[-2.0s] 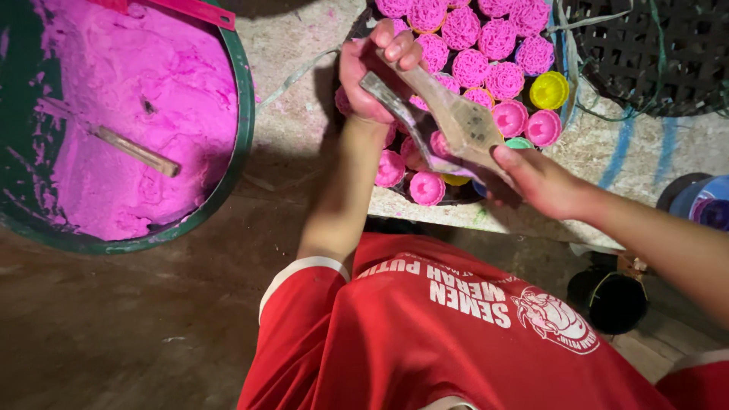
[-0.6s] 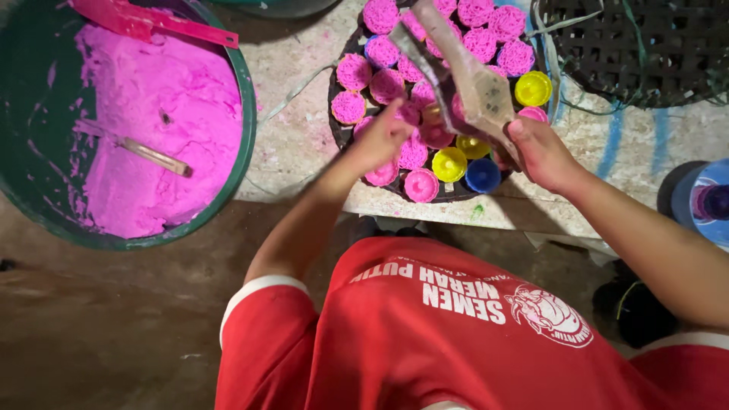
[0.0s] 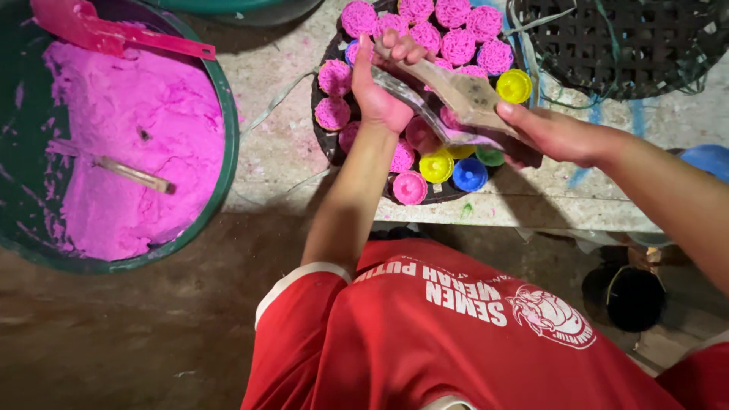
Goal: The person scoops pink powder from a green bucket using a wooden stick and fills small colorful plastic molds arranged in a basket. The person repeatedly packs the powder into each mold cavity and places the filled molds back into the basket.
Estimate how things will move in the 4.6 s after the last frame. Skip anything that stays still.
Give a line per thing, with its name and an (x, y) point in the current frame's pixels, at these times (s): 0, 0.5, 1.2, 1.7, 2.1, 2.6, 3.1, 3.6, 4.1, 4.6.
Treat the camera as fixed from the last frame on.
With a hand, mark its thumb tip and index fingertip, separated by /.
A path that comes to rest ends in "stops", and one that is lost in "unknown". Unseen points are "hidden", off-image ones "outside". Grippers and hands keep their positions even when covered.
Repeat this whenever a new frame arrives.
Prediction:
wooden dough press with brass nozzle: (461, 104) (453, 100) (443, 98) (456, 91) (460, 93) (494, 85) (483, 388) outside outside outside
left hand: (359, 34)/(388, 45) (372, 39)/(383, 55) (367, 30)/(377, 48) (375, 23)/(386, 41) (395, 84)/(421, 99) (406, 160)/(423, 126) (464, 405)/(502, 339) outside/(398, 403) outside outside
right hand: (502, 106)/(494, 150) (487, 109)/(497, 140) (477, 105)/(488, 139) (488, 99)/(501, 128) (496, 105)/(499, 137) (528, 105)/(520, 133) outside/(556, 301) outside outside (39, 191)/(22, 178)

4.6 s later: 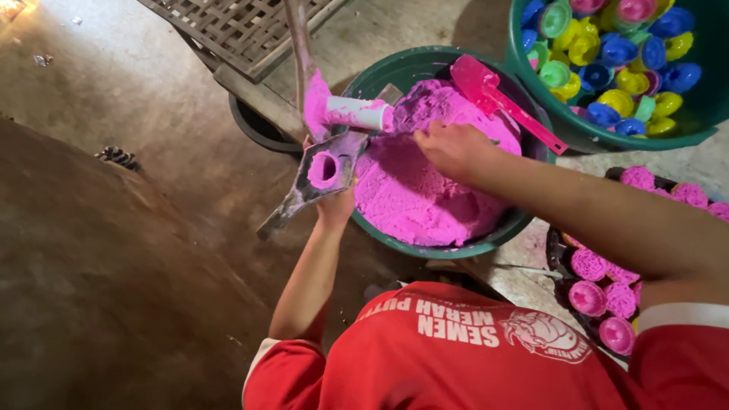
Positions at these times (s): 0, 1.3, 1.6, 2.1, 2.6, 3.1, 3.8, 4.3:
wooden dough press with brass nozzle: (326, 154) (376, 151) (363, 156) (338, 144) (336, 119) (369, 139) (372, 168) (374, 163)
flat wooden stick: hidden (496, 126) (520, 166) (515, 165) (470, 179) (500, 162) (474, 172) (471, 167)
left hand: (351, 164)/(323, 135) (391, 170)/(384, 135) (381, 185)/(379, 163) (362, 163)/(356, 136) (358, 133)/(342, 102) (359, 127)/(347, 89) (388, 189)/(388, 151) (397, 184)/(397, 150)
right hand: (433, 150)/(424, 137) (476, 151)/(441, 138) (503, 188)/(477, 166) (491, 181)/(473, 162) (446, 180)/(439, 155) (476, 165)/(470, 158) (425, 189)/(412, 167) (424, 190)/(422, 178)

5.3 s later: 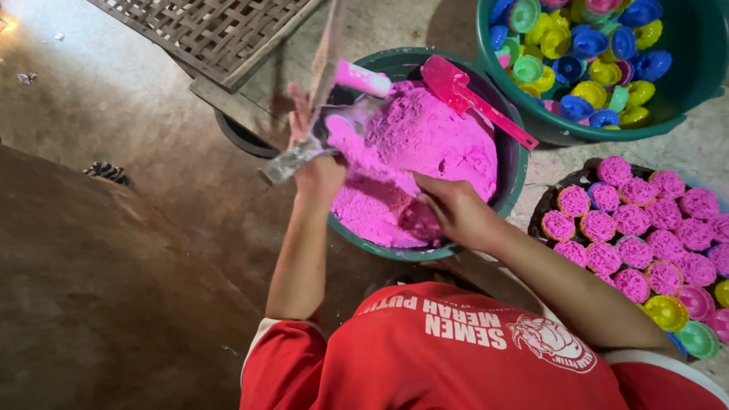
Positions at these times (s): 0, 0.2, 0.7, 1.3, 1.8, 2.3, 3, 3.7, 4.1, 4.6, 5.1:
wooden dough press with brass nozzle: (333, 121) (289, 100) (650, 263) outside outside outside outside (712, 294) (722, 266) (680, 256) (673, 251)
flat wooden stick: (435, 196) (441, 195) (455, 182) (473, 165) stops
left hand: (346, 135)/(303, 95) (324, 122)/(319, 110) (575, 289)/(591, 252) outside (600, 275)/(602, 265) (641, 248)/(636, 226) (593, 260)/(586, 243) (635, 192)/(692, 188) (642, 199)/(662, 180) (607, 177)/(624, 180) (600, 173)/(624, 178)
right hand: (427, 201)/(414, 179) (448, 207)/(429, 167) outside outside outside outside/(728, 319) outside outside/(688, 342) outside/(720, 323) (725, 287)/(699, 314) (719, 281)/(693, 309)

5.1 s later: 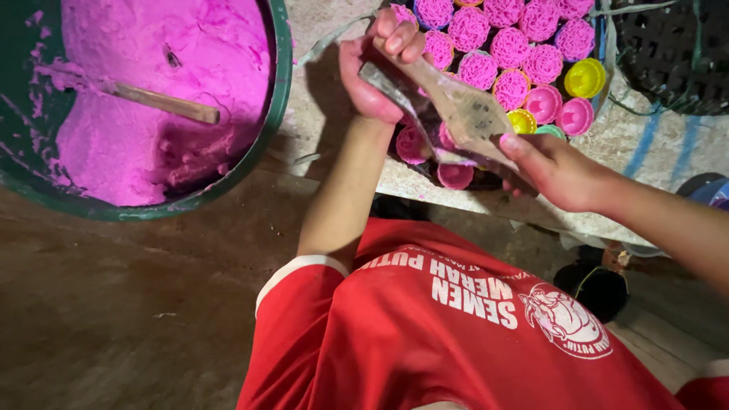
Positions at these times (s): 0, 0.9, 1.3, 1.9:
wooden dough press with brass nozzle: (458, 120) (466, 103) (500, 92) (530, 153)
left hand: (351, 35)/(381, 35) (365, 3)/(399, 14) (402, 124)/(399, 96) (439, 43)/(474, 68)
right hand: (505, 138)/(494, 169) (509, 127)/(500, 153) (539, 128)/(511, 152) (576, 162)/(556, 212)

